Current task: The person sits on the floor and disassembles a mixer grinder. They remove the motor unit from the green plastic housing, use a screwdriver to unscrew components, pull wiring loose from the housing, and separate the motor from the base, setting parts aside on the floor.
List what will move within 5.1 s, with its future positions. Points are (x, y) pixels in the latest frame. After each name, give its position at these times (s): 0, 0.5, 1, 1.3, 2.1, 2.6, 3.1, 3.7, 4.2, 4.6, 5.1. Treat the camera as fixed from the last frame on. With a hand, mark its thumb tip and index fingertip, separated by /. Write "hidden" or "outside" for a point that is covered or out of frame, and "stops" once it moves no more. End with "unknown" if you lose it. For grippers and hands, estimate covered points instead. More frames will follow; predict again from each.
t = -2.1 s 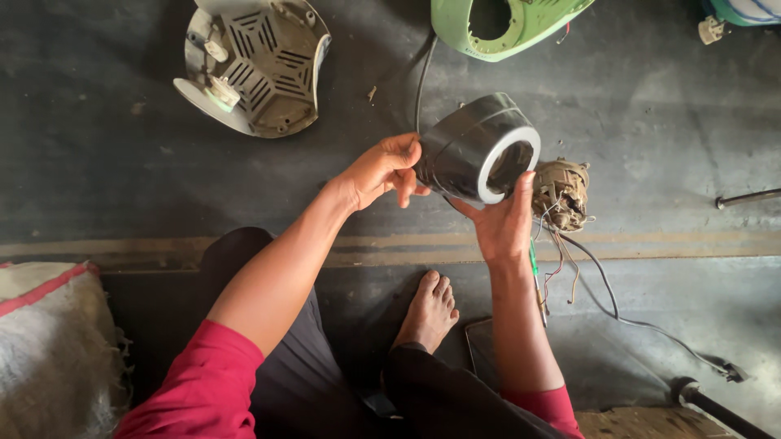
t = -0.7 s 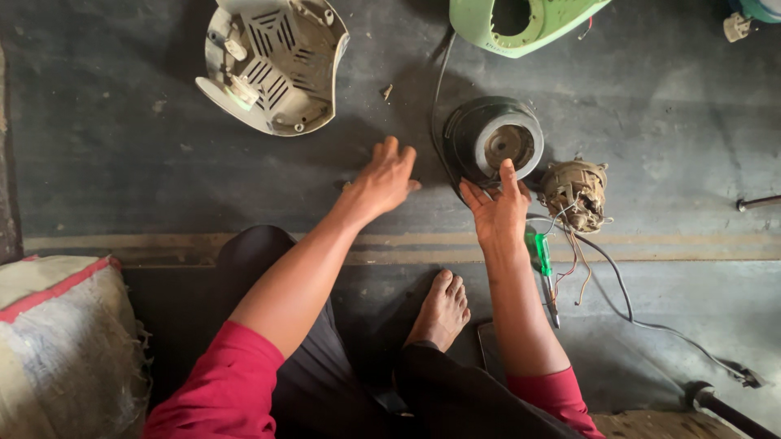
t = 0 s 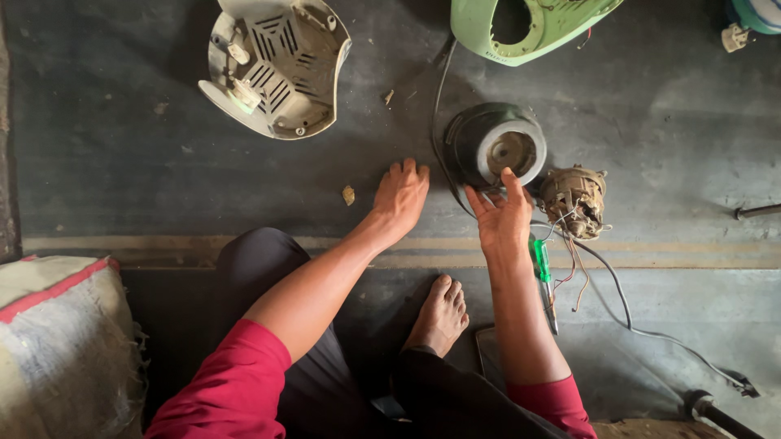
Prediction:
black round plastic cover with grey rim: (495, 146) (444, 55) hidden hidden hidden hidden hidden hidden hidden hidden hidden
small screw with washer: (388, 98) (388, 98) hidden hidden (444, 169) (448, 167) (451, 169) (452, 171) (463, 177) (457, 181) hidden
left hand: (413, 187)/(416, 175) (414, 191)/(421, 176) (394, 126)/(400, 90) (397, 134)/(397, 133) (443, 164)/(446, 154) (441, 168)/(450, 142) (448, 169)/(446, 165) (447, 152)/(443, 159) (460, 179)/(458, 173) (456, 170)/(451, 174) (424, 144)/(427, 120)
right hand: (510, 162)/(504, 160) (481, 80)/(440, 96) (461, 149)/(461, 133) (442, 178)/(441, 166) (439, 172)/(447, 159) (447, 175)/(454, 163) (452, 177)/(456, 166) (459, 179)/(464, 170) (461, 190)/(468, 174) (461, 192)/(466, 180) (468, 191)/(474, 179)

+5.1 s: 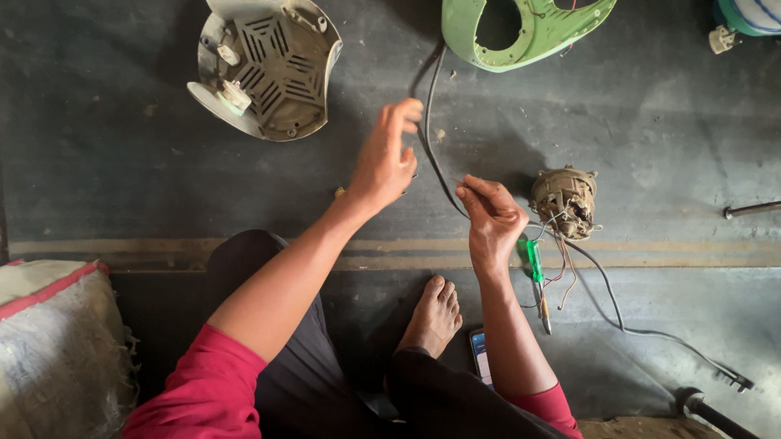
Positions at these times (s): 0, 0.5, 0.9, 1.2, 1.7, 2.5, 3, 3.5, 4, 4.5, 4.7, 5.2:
electric motor with coloured wires: (564, 201) (564, 201) (564, 201) (564, 201) (571, 199) (445, 183) (430, 180) (431, 168) (425, 155) (415, 145) stops
left hand: (417, 145)/(419, 121) (443, 183)/(440, 178) (407, 155)/(405, 157) (408, 165)/(402, 165) (420, 173)/(416, 171) (456, 215)/(442, 134) (446, 193)/(426, 133) (445, 156)/(427, 124) (407, 110)/(407, 98) (367, 84)/(374, 96) (355, 85)/(365, 96) (430, 135)/(383, 111)
right hand: (461, 192)/(467, 179) (446, 194)/(451, 183) (439, 203)/(449, 189) (509, 218)/(547, 179) (554, 206)/(598, 186) (455, 185)/(460, 146) (493, 176)/(491, 153) (456, 209)/(469, 188) (437, 198)/(443, 183) (439, 180)/(441, 174) (442, 182)/(443, 171) (422, 173)/(447, 130)

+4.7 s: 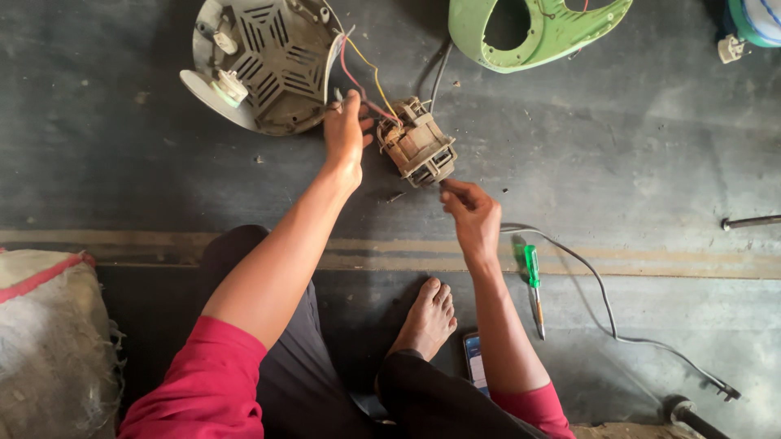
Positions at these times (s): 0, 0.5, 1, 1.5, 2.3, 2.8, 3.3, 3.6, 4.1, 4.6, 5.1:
left hand: (357, 80)/(366, 91) (431, 134)/(384, 107) (431, 134)/(382, 106) (432, 130)/(382, 104) (407, 109)/(386, 138) (404, 113)/(386, 140) (405, 112)/(387, 134) (408, 115)/(389, 131) (415, 119)/(393, 121) (414, 119)/(394, 121) (409, 119)/(391, 118)
right hand: (441, 183)/(443, 171) (421, 174)/(448, 130) (444, 169)/(458, 133) (439, 180)/(446, 155) (464, 153)/(452, 184) (461, 149)/(450, 179) (462, 159)/(450, 173) (461, 152)/(448, 178) (463, 156)/(453, 180) (466, 141)/(454, 173) (464, 143)/(460, 170)

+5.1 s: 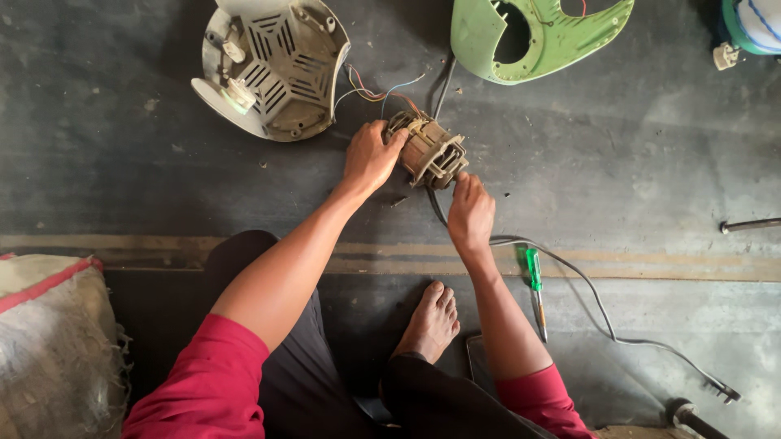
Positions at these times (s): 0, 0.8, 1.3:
left hand: (411, 124)/(393, 124) (411, 125)/(390, 127) (405, 119)/(382, 110)

